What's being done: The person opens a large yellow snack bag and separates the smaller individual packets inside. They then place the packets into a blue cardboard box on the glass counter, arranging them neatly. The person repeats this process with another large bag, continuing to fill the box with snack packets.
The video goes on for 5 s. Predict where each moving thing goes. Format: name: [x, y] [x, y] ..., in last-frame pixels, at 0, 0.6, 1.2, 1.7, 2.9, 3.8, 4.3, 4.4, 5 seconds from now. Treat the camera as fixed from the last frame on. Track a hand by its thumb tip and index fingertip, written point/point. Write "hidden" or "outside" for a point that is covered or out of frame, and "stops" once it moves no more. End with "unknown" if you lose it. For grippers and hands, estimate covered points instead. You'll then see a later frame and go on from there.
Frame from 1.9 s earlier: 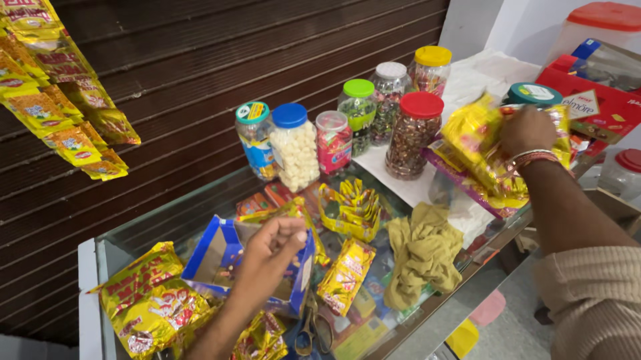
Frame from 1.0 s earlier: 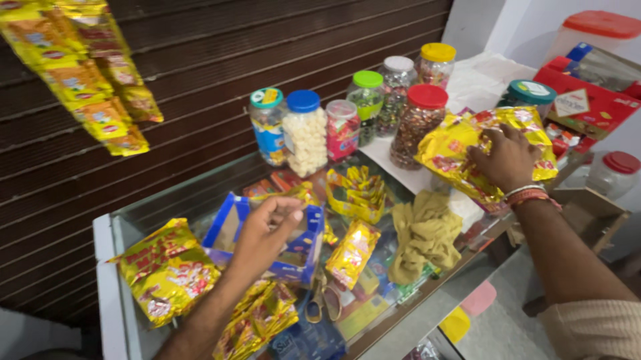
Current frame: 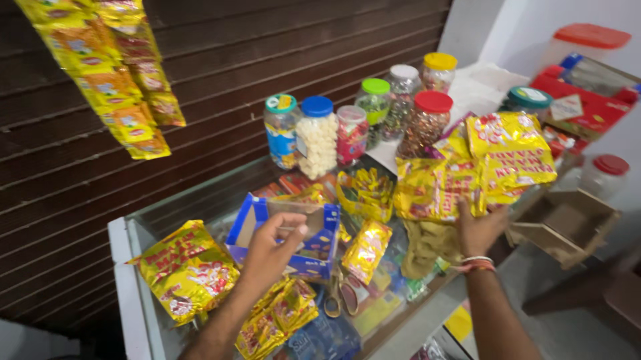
blue cardboard box: [285, 236] [288, 236] [299, 237] [267, 240] [245, 257] [255, 261] stops
strip of yellow snack packets: [280, 316] [280, 316] [280, 316] [280, 316] [280, 316] [280, 316] outside outside [295, 323]
left hand: [303, 230]/[304, 221] [266, 271]/[281, 244] [273, 255]/[274, 233] [309, 343]/[303, 285] [267, 316]/[245, 278] [232, 301]/[222, 289] outside/[247, 321] [261, 359]/[249, 320] [293, 303]/[288, 298]
right hand: [458, 198]/[499, 196] [377, 232]/[392, 213] [366, 250]/[361, 238] [334, 260]/[332, 249] [313, 237]/[316, 219] [334, 226]/[338, 211] outside/[286, 313] [304, 333]/[298, 303] [319, 258]/[313, 251]

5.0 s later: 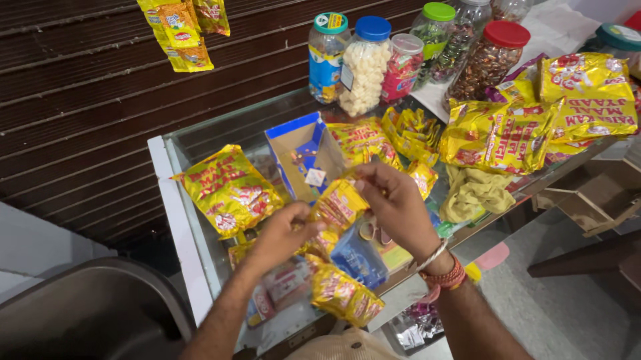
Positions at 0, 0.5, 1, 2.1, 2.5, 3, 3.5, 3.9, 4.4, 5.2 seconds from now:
strip of yellow snack packets: [333, 240] [298, 247] [285, 219] [262, 236] [268, 236] [278, 236] [276, 238] [276, 240] [276, 245] [282, 241]
small yellow snack packet: hidden hidden hidden hidden hidden hidden [336, 165] [344, 152] [316, 151] hidden
left hand: [324, 227]/[318, 223] [288, 198]/[280, 203] [257, 120]/[261, 113] [306, 168]/[291, 176] [309, 155]/[301, 165] [311, 156]/[298, 162] [306, 156]/[303, 155] [280, 175]/[282, 153] [267, 177]/[276, 152] [302, 164]/[298, 168]
right hand: [359, 186]/[353, 179] [325, 284]/[334, 280] [353, 213]/[353, 212] [315, 165]/[319, 165] [315, 152]/[314, 155] [315, 152]/[314, 157] [321, 147]/[318, 153] [333, 142]/[334, 135] [320, 125]/[326, 103] [306, 149]/[307, 151]

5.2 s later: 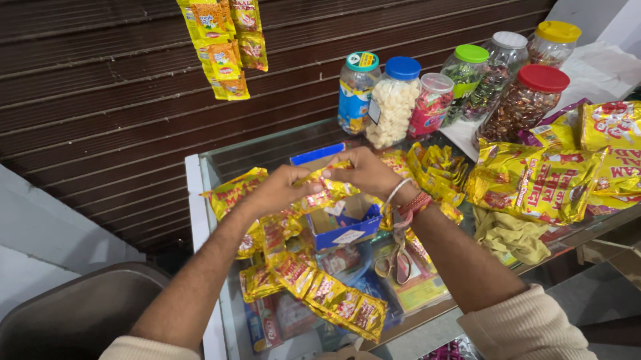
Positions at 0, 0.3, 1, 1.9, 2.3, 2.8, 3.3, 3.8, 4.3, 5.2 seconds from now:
strip of yellow snack packets: [290, 265] [290, 266] [289, 264] [295, 263] [298, 263] [304, 263] [302, 261] [303, 262] stops
small yellow snack packet: hidden [340, 187] [354, 155] hidden hidden hidden hidden hidden hidden hidden
left hand: [321, 189]/[317, 193] [320, 184]/[318, 188] [306, 179]/[302, 180] [313, 177]/[311, 179] [321, 193]/[316, 201] [319, 183]/[307, 197] [319, 184]/[305, 193] [321, 185]/[314, 193] [318, 186]/[306, 190] [310, 184]/[312, 186]
right hand: [326, 175]/[327, 178] [330, 173]/[329, 176] [353, 145]/[353, 147] [326, 170]/[320, 163] [326, 173]/[326, 178] [330, 167]/[332, 174] [328, 170]/[328, 176] [329, 169]/[329, 175] [328, 167]/[331, 173] [329, 147]/[337, 143]

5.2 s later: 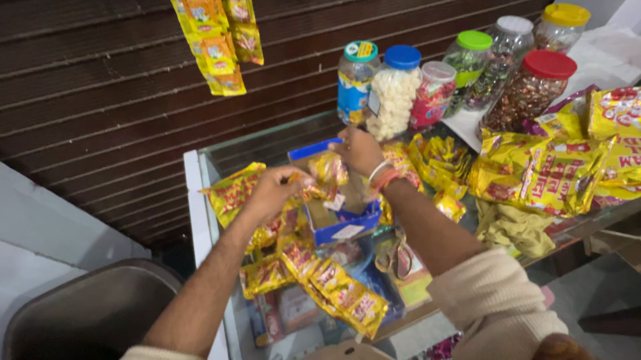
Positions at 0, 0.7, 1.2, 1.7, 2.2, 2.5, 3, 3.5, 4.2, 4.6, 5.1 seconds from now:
strip of yellow snack packets: [306, 262] [315, 255] [298, 248] [298, 245] [298, 244] [298, 243] [301, 247] [301, 250] [314, 240] [308, 236] [305, 235]
small yellow snack packet: hidden hidden hidden hidden hidden hidden [347, 179] [337, 156] hidden hidden hidden
left hand: [310, 180]/[312, 182] [315, 199]/[322, 182] [318, 212]/[318, 189] [320, 190]/[318, 193] [321, 191]/[317, 193] [321, 186]/[318, 192] [319, 199]/[317, 186] [307, 210]/[311, 192] [315, 207]/[312, 214] [317, 201]/[312, 210] [320, 195]/[314, 202]
right hand: [329, 142]/[337, 138] [316, 162]/[313, 159] [335, 158]/[325, 159] [334, 183]/[331, 183] [337, 183]/[338, 183] [335, 175]/[337, 176] [337, 170]/[340, 170] [337, 148]/[352, 126] [333, 179]/[324, 174] [329, 188]/[328, 190] [336, 179]/[331, 184]

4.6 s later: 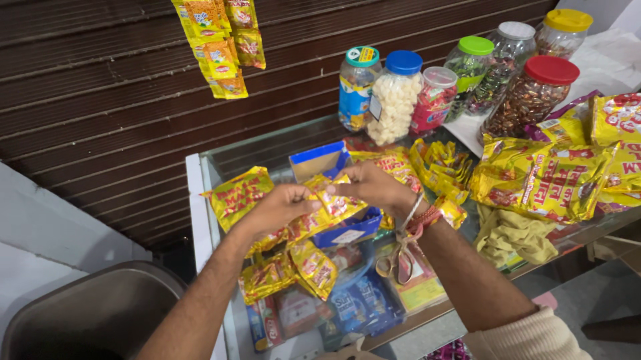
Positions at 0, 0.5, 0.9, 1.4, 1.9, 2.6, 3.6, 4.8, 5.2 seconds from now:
strip of yellow snack packets: [309, 240] [305, 239] [299, 244] [303, 249] [315, 233] [321, 232] [306, 244] [317, 227] [316, 218]
small yellow snack packet: hidden [347, 194] [350, 183] [330, 180] hidden hidden hidden hidden hidden
small yellow snack packet: hidden hidden hidden hidden hidden [336, 177] [359, 166] hidden hidden
left hand: [318, 205]/[312, 214] [321, 199]/[314, 206] [312, 198]/[312, 202] [304, 205]/[309, 199] [305, 195]/[310, 189] [319, 198]/[323, 205] [309, 193]/[306, 197] [315, 210]/[324, 212] [322, 200]/[323, 209]
right hand: [330, 192]/[329, 194] [337, 182]/[332, 188] [350, 168]/[349, 176] [334, 150]/[351, 137] [318, 195]/[311, 191] [344, 162]/[336, 149] [358, 156]/[354, 155] [341, 193]/[331, 186] [337, 185]/[332, 188]

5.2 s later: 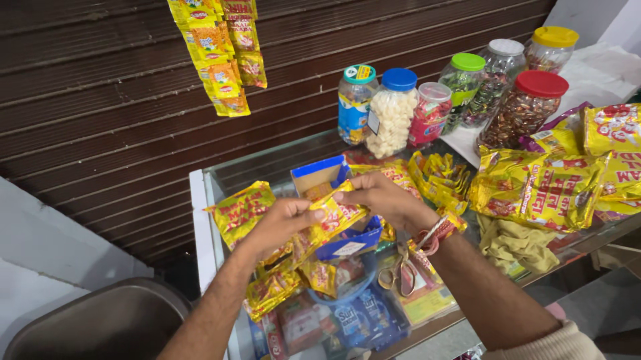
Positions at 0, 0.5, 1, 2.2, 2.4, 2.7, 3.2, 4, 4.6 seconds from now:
strip of yellow snack packets: [319, 232] [315, 232] [304, 244] [319, 248] [311, 248] [314, 249] [315, 250] [317, 252] [311, 279]
small yellow snack packet: hidden hidden hidden hidden hidden hidden hidden [347, 211] [369, 180]
left hand: [323, 214]/[325, 223] [319, 206]/[321, 216] [311, 228]/[308, 222] [315, 232]/[322, 229] [314, 225]/[320, 227] [319, 220]/[324, 225] [319, 221]/[317, 229] [328, 222]/[322, 231] [300, 224]/[308, 227]
right hand: [338, 199]/[334, 202] [346, 194]/[342, 197] [353, 189]/[353, 195] [333, 204]/[320, 190] [339, 202]/[329, 194] [340, 197]/[337, 203] [343, 197]/[341, 204] [349, 202]/[348, 210] [380, 171]/[377, 178]

